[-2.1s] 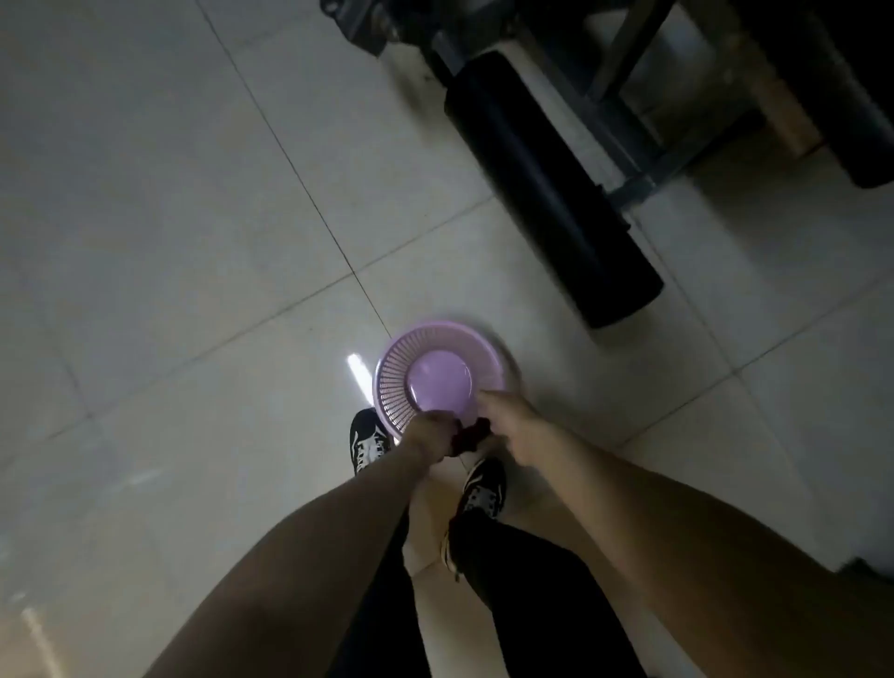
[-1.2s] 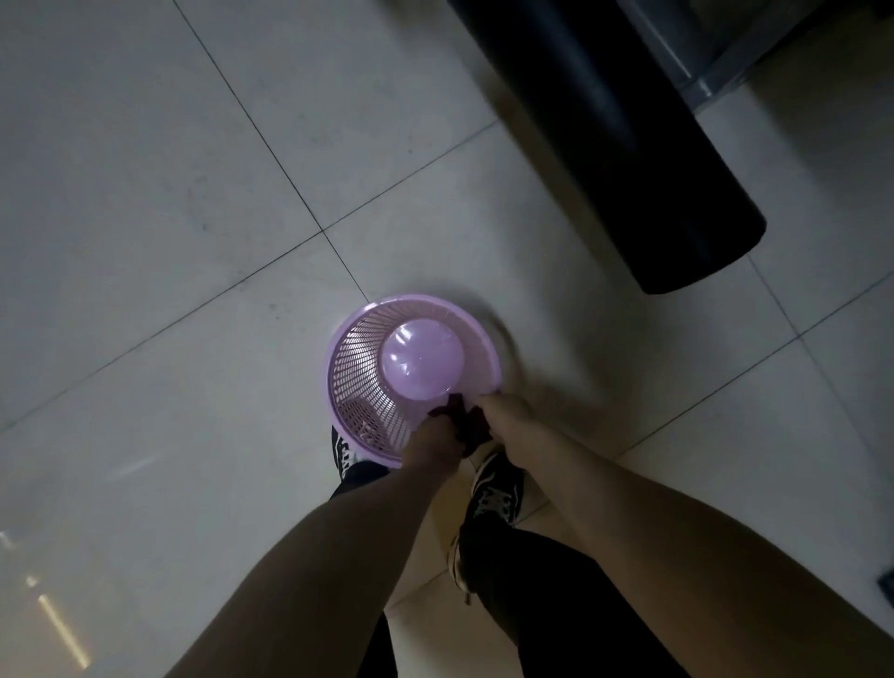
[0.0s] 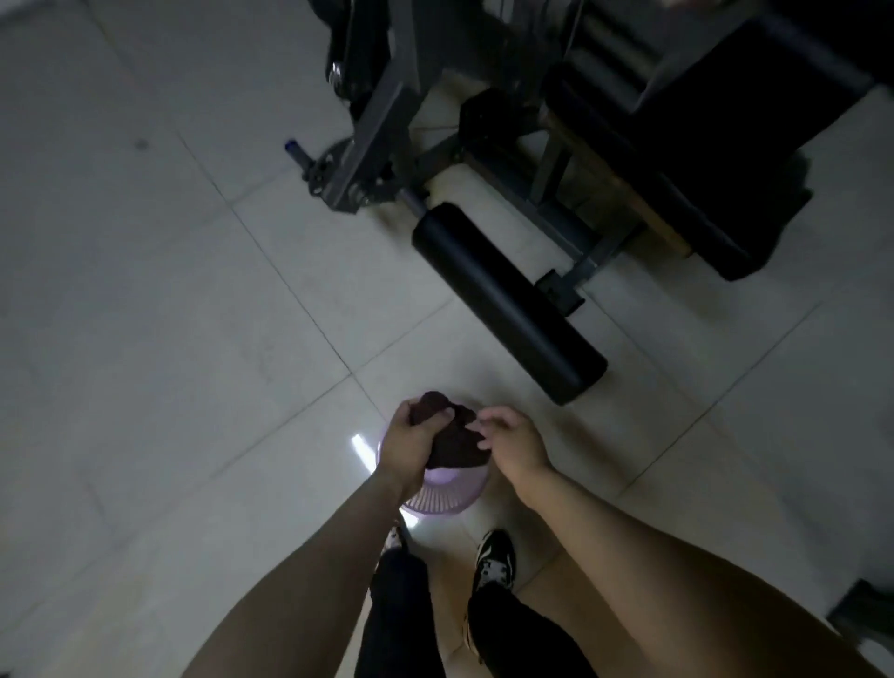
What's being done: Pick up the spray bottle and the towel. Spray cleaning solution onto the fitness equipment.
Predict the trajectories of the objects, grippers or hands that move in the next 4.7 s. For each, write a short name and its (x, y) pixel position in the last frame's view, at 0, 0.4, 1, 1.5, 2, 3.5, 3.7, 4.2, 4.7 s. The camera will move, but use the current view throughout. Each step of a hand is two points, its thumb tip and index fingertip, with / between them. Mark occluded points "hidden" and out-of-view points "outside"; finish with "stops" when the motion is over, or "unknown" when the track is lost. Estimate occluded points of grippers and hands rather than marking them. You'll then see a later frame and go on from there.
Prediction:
dark red towel: (451, 433) (500, 298) outside outside outside outside outside outside hidden
left hand: (454, 417)/(441, 410) (478, 282)/(488, 247) outside outside unknown
right hand: (486, 425)/(475, 420) (592, 251)/(573, 227) outside outside unknown

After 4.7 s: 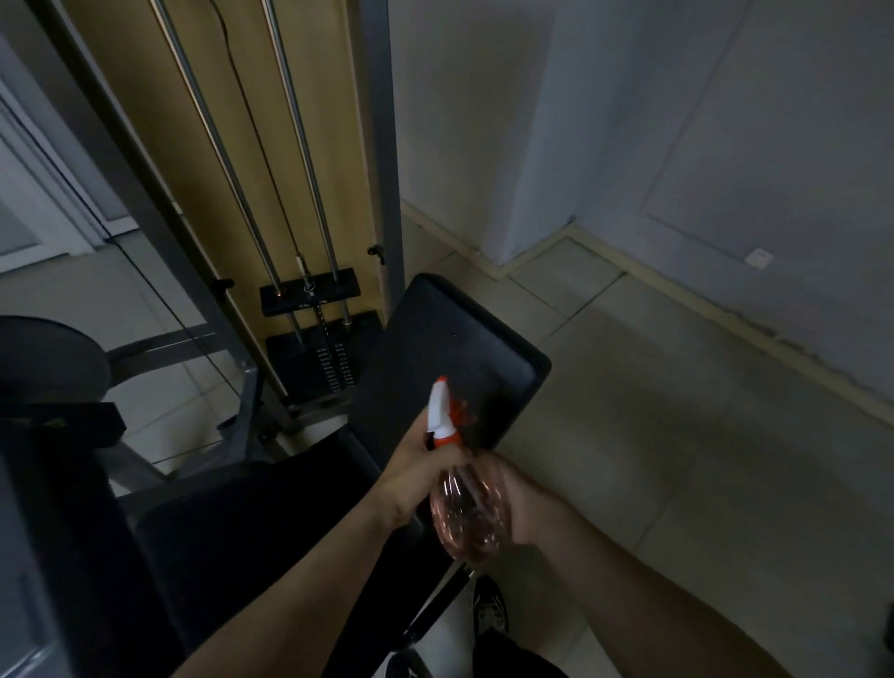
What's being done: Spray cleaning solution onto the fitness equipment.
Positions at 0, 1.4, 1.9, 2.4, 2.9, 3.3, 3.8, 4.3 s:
dark red towel: hidden (475, 479) (456, 511) (418, 534) (416, 535) (388, 530) (365, 525) (360, 526)
pink spray bottle with white and orange trigger: (462, 492) (384, 535) (399, 547) (361, 574) (381, 579) (354, 574) (318, 567) (298, 604)
left hand: (469, 458)/(456, 401) (405, 443)/(397, 459) (416, 457)/(416, 483) (353, 496)/(354, 497) (365, 507)/(360, 516) (329, 507)/(321, 505) (280, 522)/(276, 529) (254, 565)/(248, 572)
right hand: (458, 450)/(446, 466) (487, 441)/(485, 447) (459, 473)/(463, 476) (412, 494)/(411, 500) (396, 509)/(393, 511) (375, 505)/(367, 504) (354, 507)/(348, 504) (358, 511)/(349, 515)

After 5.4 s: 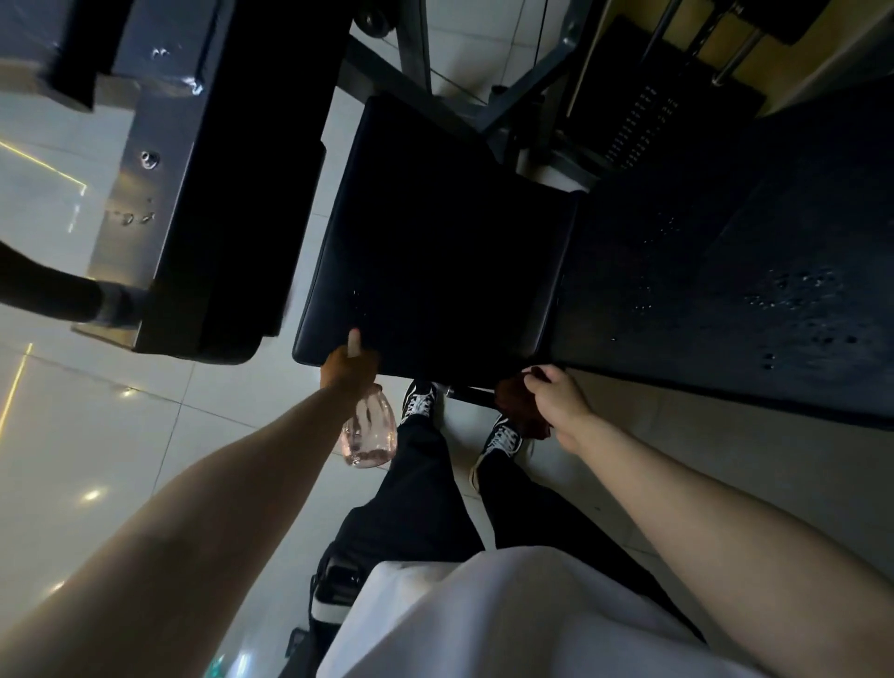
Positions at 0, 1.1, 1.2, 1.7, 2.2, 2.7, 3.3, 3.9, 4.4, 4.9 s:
dark red towel: (521, 404) (543, 436) (531, 435) (509, 436) (587, 454) (513, 414) (417, 193) outside (196, 15) (287, 64)
pink spray bottle with white and orange trigger: (366, 417) (405, 458) (388, 457) (378, 457) (508, 464) (452, 428) (380, 251) outside outside outside
left hand: (370, 354)/(362, 353) (431, 393)/(417, 392) (395, 394)/(387, 394) (388, 398)/(382, 403) (544, 420)/(529, 424) (492, 365)/(471, 367) (389, 114)/(354, 136) outside outside outside
right hand: (528, 375)/(519, 374) (554, 410)/(548, 409) (540, 409)/(535, 406) (516, 409)/(509, 406) (606, 434)/(601, 430) (520, 386)/(510, 381) (390, 211)/(387, 175) outside outside outside

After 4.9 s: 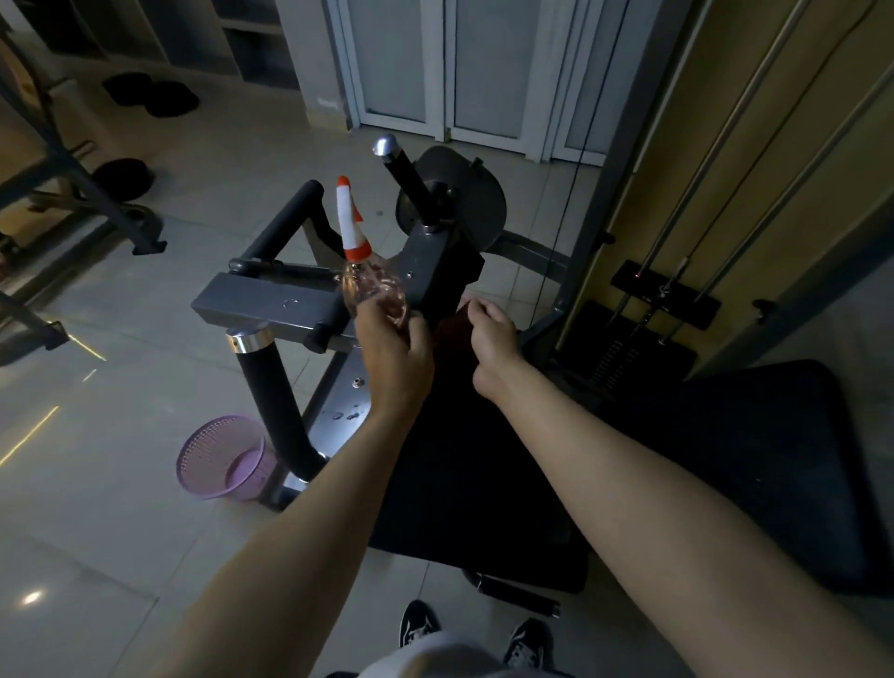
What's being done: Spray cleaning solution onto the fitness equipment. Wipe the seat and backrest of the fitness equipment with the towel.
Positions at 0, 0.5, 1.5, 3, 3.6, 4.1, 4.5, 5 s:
dark red towel: (454, 345) (649, 392) (796, 379) (801, 408) (816, 394) (824, 469) (814, 398) (817, 510)
left hand: (414, 314)/(400, 301) (635, 381)/(632, 382) (829, 399)/(826, 376) (798, 428)/(844, 413) (808, 421)/(860, 404) (828, 522)/(876, 493) (816, 421)/(851, 388) (830, 580)/(875, 544)
right hand: (470, 305)/(455, 298) (676, 352)/(656, 338) (875, 445)/(868, 432) (887, 505)/(876, 517) (875, 466)/(853, 476) outside/(878, 475) outside/(889, 482) outside

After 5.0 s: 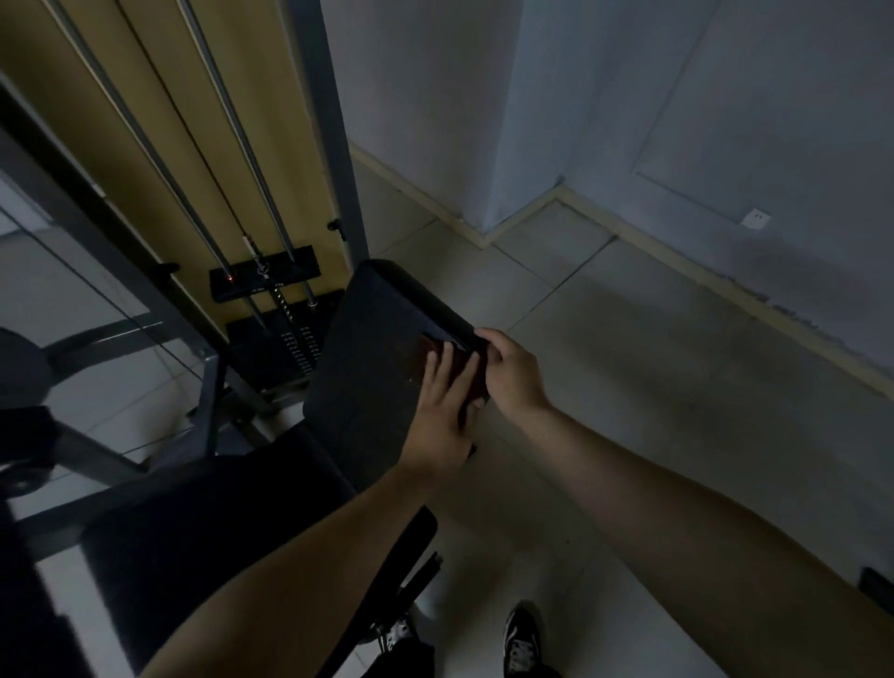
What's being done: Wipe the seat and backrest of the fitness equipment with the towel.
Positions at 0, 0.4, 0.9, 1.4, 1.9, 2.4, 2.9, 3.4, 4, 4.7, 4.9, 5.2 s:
dark red towel: (437, 365) (428, 338) (438, 298) (387, 263) (452, 317) (434, 292) (460, 347) (355, 297) (376, 325) (393, 357) (379, 310) (352, 291)
left hand: (477, 397)/(472, 353) (447, 353)/(441, 311) (460, 343)/(473, 318) (395, 266)/(385, 268) (468, 351)/(473, 336) (459, 311)/(448, 321) (465, 375)/(471, 333) (369, 294)/(341, 274) (392, 337)/(366, 302) (430, 387)/(421, 339) (396, 334)/(380, 284) (365, 291)/(348, 263)
right hand: (492, 347)/(475, 329) (497, 347)/(483, 333) (481, 344)/(474, 323) (463, 325)/(461, 315) (492, 350)/(484, 340) (495, 339)/(484, 335) (508, 343)/(505, 333) (438, 333)/(447, 306) (419, 314)/(432, 297) (415, 303)/(425, 286) stops

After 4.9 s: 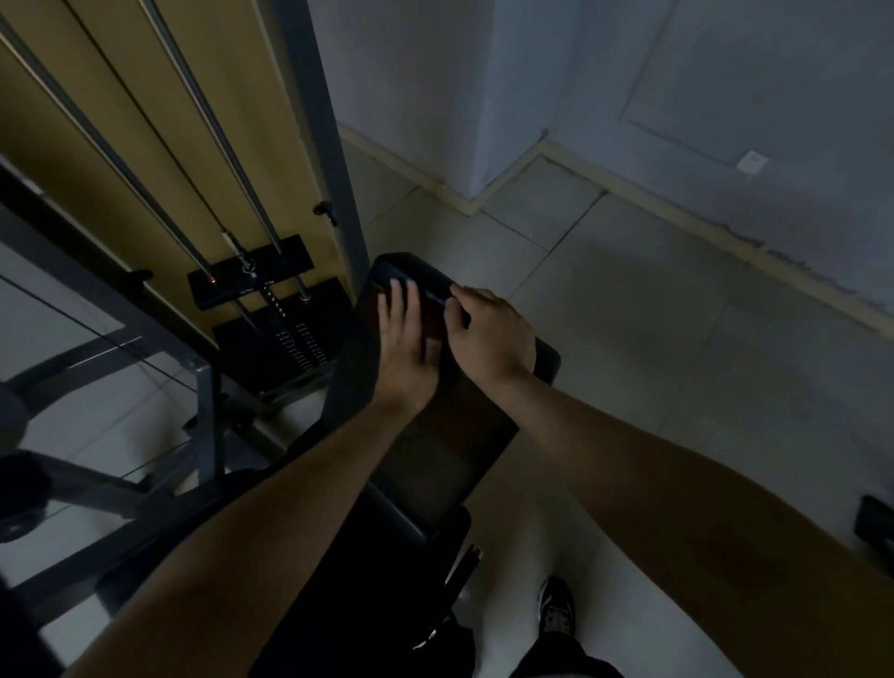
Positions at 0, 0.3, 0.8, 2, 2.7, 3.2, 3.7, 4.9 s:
dark red towel: (408, 315) (370, 293) (390, 310) (504, 434) (516, 422) (495, 442) (465, 455) (467, 388)
left hand: (429, 339)/(406, 284) (386, 292)/(361, 260) (416, 316)/(386, 284) (511, 460)/(498, 413) (516, 432)/(513, 427) (483, 446)/(477, 425) (466, 471)/(472, 458) (450, 499)/(434, 464)
right hand: (455, 297)/(456, 283) (451, 303)/(458, 286) (454, 301)/(453, 291) (541, 385)/(538, 346) (531, 419)/(520, 395) (506, 421)/(484, 400) (489, 482)/(446, 456) (462, 416)/(451, 373)

